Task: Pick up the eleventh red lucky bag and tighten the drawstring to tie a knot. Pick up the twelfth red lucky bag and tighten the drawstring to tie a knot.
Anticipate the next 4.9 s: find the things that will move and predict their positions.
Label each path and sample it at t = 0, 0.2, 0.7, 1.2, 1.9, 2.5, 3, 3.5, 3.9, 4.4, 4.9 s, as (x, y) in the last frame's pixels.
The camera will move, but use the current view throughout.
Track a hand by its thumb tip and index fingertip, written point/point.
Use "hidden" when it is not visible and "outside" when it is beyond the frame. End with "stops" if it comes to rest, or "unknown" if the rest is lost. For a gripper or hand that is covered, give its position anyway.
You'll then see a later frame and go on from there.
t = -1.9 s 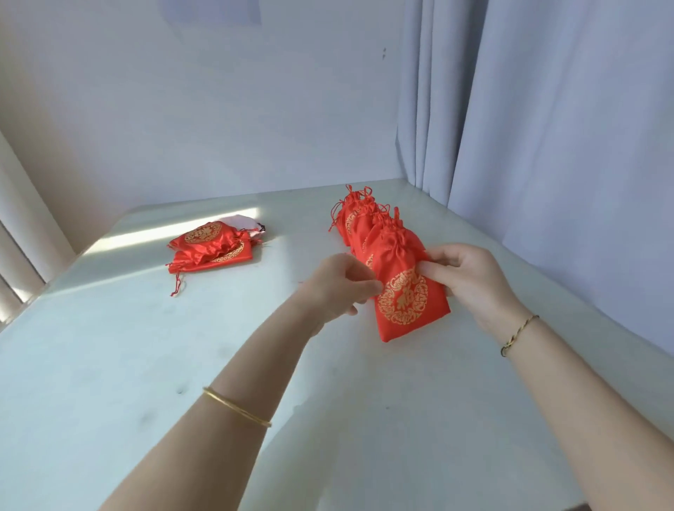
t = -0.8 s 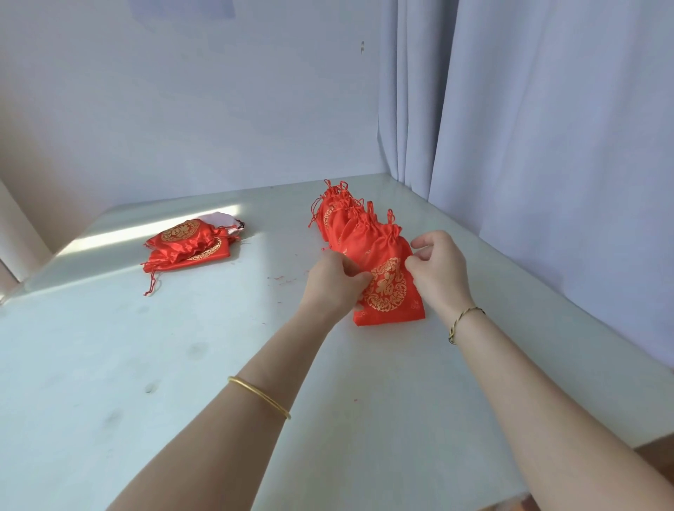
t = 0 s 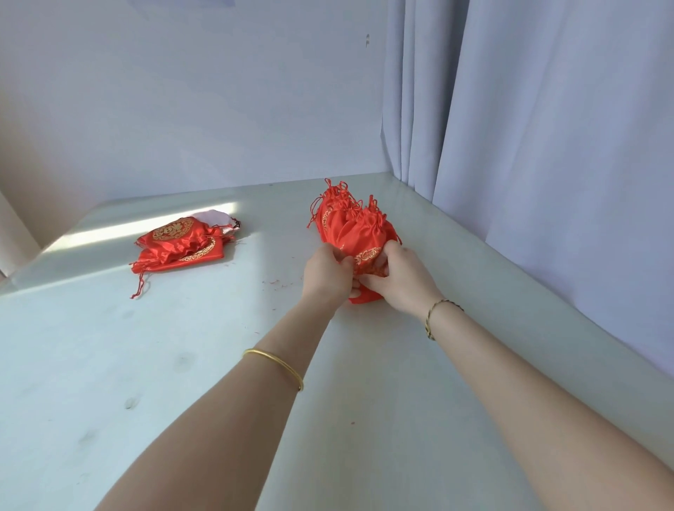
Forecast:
red drawstring lucky bag with gold emblem: (368, 256) (359, 241) stops
red drawstring lucky bag with gold emblem: (175, 236) (175, 236) (175, 236) (175, 236) (169, 230) (209, 292) (216, 280) (211, 270) (187, 274) (191, 282) (188, 273)
left hand: (344, 258)/(344, 258) (335, 248)/(338, 247) (335, 263)/(333, 247) (261, 260)/(258, 247) (126, 210)/(133, 211) (170, 222)/(178, 234) (165, 250)/(167, 254) (97, 225)/(107, 245) (152, 185)/(171, 202) (184, 206)/(194, 223) (189, 225)/(193, 211)
right hand: (358, 276)/(377, 265) (349, 263)/(366, 247) (365, 262)/(379, 256) (308, 264)/(305, 253) (240, 266)/(240, 251) (207, 224)/(204, 238) (248, 207)/(248, 236) (281, 208)/(282, 223) (228, 169)/(223, 193) (199, 206)/(183, 216) (200, 198)/(194, 222)

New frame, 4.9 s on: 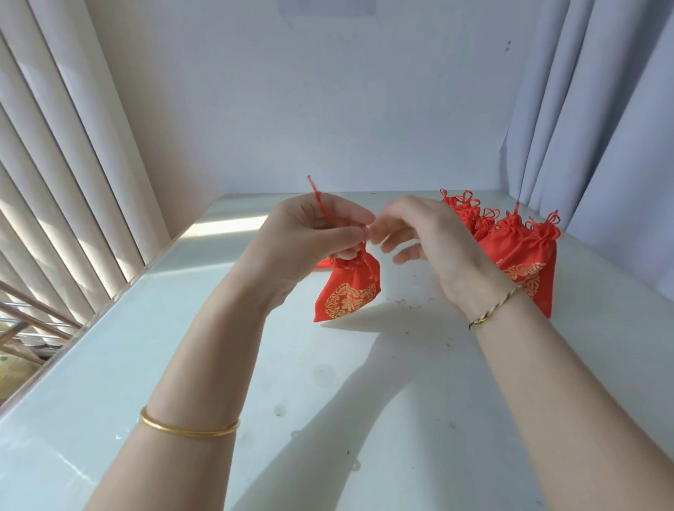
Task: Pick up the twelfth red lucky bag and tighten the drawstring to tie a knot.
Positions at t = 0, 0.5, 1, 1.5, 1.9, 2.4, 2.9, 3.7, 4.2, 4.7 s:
red drawstring lucky bag with gold emblem: (349, 287) (352, 310) (357, 298) (337, 288) (348, 325) (343, 312) (328, 305) (348, 299) stops
left hand: (360, 237)/(369, 223) (349, 224)/(369, 204) (327, 217)/(326, 242) (320, 191)/(339, 216) (382, 251)/(374, 262) (343, 218)/(336, 237) (333, 213)/(330, 235) (342, 230)/(353, 228) (351, 233)/(353, 229) (321, 225)/(322, 237)
right hand: (381, 211)/(366, 235) (356, 236)/(350, 247) (408, 201)/(407, 233) (409, 204)/(408, 228) (375, 187)/(366, 213) (341, 242)/(350, 229) (333, 237)/(334, 233) (356, 232)/(370, 239) (355, 232)/(369, 240) (378, 237)/(375, 217)

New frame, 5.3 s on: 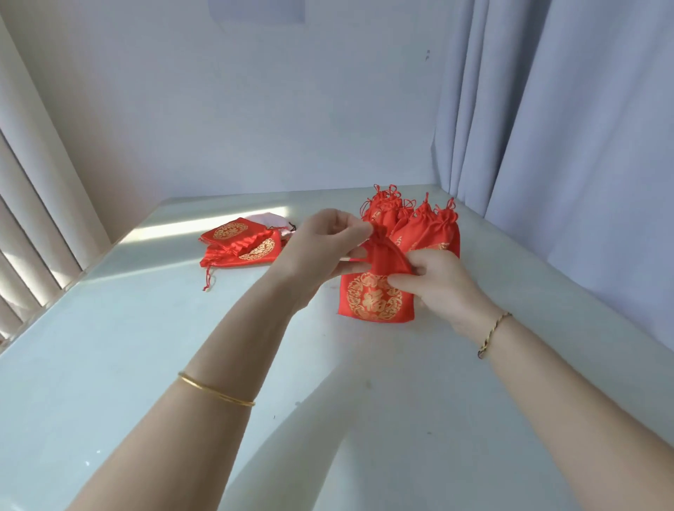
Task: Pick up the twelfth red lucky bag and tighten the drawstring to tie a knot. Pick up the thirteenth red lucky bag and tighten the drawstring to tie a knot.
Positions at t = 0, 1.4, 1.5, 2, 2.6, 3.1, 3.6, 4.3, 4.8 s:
red drawstring lucky bag with gold emblem: (376, 283) (391, 252) stops
red drawstring lucky bag with gold emblem: (231, 232) (231, 232) (231, 232) (207, 192) (245, 267) (267, 280) (242, 265) (210, 269) (227, 273)
left hand: (368, 230)/(364, 234) (228, 256)/(248, 241) (232, 256)/(252, 244) (218, 211)/(217, 185) (253, 245)/(251, 214) (234, 261)/(240, 262) (203, 226)/(207, 250) (276, 220)/(286, 221) (278, 207)/(279, 219)
right hand: (385, 280)/(396, 284) (310, 277)/(306, 266) (312, 275)/(307, 265) (310, 266)/(310, 254) (295, 214)/(296, 205) (318, 232)/(307, 227) (333, 214)/(340, 228) (287, 162)/(293, 189) (294, 204)/(275, 205)

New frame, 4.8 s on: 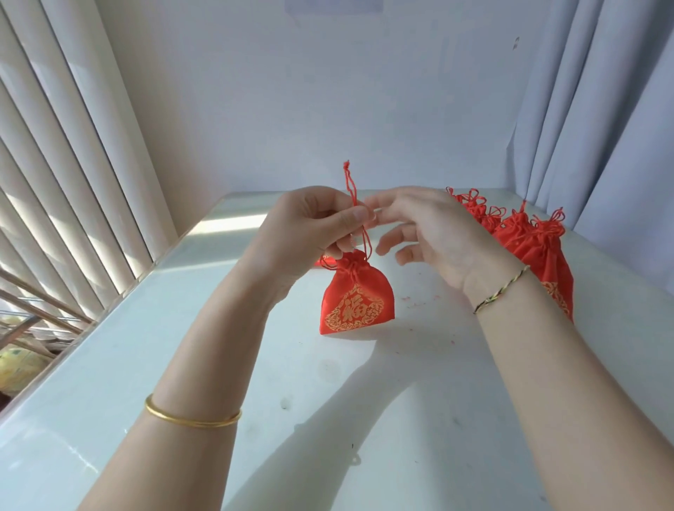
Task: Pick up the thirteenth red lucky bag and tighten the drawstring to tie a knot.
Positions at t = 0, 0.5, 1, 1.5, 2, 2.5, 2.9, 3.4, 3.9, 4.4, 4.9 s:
red drawstring lucky bag with gold emblem: (356, 298) (355, 295) (371, 289) (356, 307) (348, 284) (351, 272) (338, 297) (340, 298) (337, 293) (340, 308) (333, 295)
left hand: (366, 211)/(364, 224) (359, 210)/(359, 222) (342, 217)/(344, 213) (340, 219)/(361, 204) (337, 216)/(349, 208) (275, 211)/(284, 234) (355, 227)/(352, 231) (332, 215)/(342, 227) (324, 224)/(322, 207) (324, 225)/(342, 221) (341, 234)/(346, 229)
right hand: (381, 207)/(361, 208) (366, 210)/(355, 186) (374, 248)/(371, 238) (352, 222)/(339, 232) (376, 203)/(380, 225) (413, 218)/(415, 242) (392, 181)/(382, 207) (349, 232)/(350, 221) (335, 232)/(331, 233) (344, 232)/(352, 238) (342, 231)/(344, 235)

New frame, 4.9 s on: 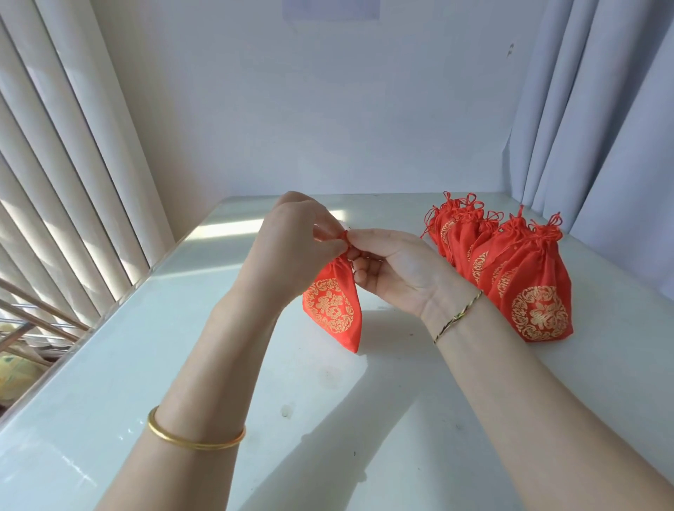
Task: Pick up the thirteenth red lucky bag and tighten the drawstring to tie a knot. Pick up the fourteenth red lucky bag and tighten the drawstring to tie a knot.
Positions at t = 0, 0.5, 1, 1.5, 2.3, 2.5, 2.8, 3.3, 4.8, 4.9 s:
red drawstring lucky bag with gold emblem: (334, 301) (351, 309) (547, 340) (562, 318) (551, 301) stops
red drawstring lucky bag with gold emblem: (311, 256) (311, 256) (311, 256) (311, 256) (311, 256) (311, 256) (311, 256) (332, 282) (334, 289) (330, 275)
left hand: (341, 240)/(346, 235) (344, 227)/(343, 234) (528, 252)/(520, 263) (525, 323)/(494, 286) (461, 309)/(451, 276) (354, 292)/(347, 267) (297, 283)/(307, 274) (322, 263)/(329, 234) (246, 230)/(254, 256) (233, 220)/(246, 237)
right hand: (342, 237)/(344, 241) (388, 245)/(389, 237) (557, 303)/(559, 331) (561, 306)/(571, 315) (567, 278)/(596, 267) (416, 282)/(417, 263) (372, 285)/(373, 271) (362, 260)/(360, 263) (438, 236)/(445, 227) (449, 230)/(462, 222)

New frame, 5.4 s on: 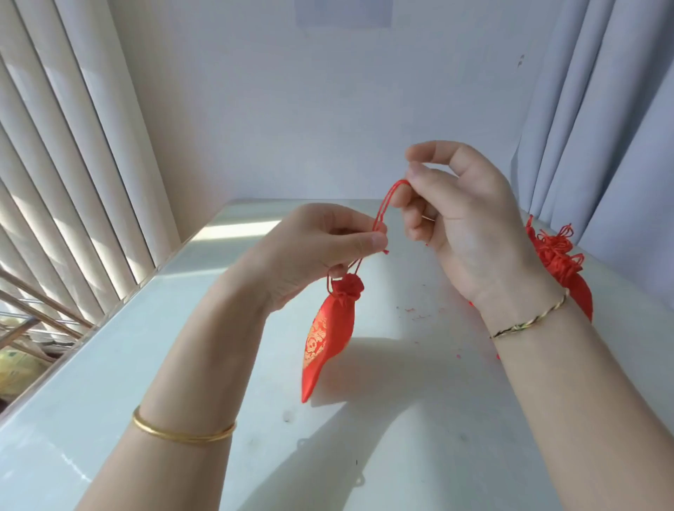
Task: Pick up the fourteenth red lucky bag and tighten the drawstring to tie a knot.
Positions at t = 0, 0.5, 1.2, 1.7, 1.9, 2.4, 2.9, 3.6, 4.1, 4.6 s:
red drawstring lucky bag with gold emblem: (327, 336) (353, 315) (328, 310) (346, 294) (340, 300) (352, 288) (364, 286) (389, 304) (379, 308) (377, 280)
left hand: (382, 238)/(387, 244) (351, 203)/(364, 218) (343, 223)/(330, 189) (348, 225)/(362, 226) (357, 231)/(377, 229) (318, 197)/(326, 221) (322, 207)/(328, 226) (365, 247)/(365, 254) (363, 241)/(362, 248) (355, 262)/(344, 245)
right hand: (407, 167)/(408, 155) (376, 225)/(365, 212) (352, 235)/(348, 244) (365, 233)/(363, 240) (369, 227)/(367, 233) (378, 243)/(380, 248) (398, 242)/(399, 253) (391, 203)/(365, 212) (358, 249)/(347, 258) (368, 241)/(375, 261)

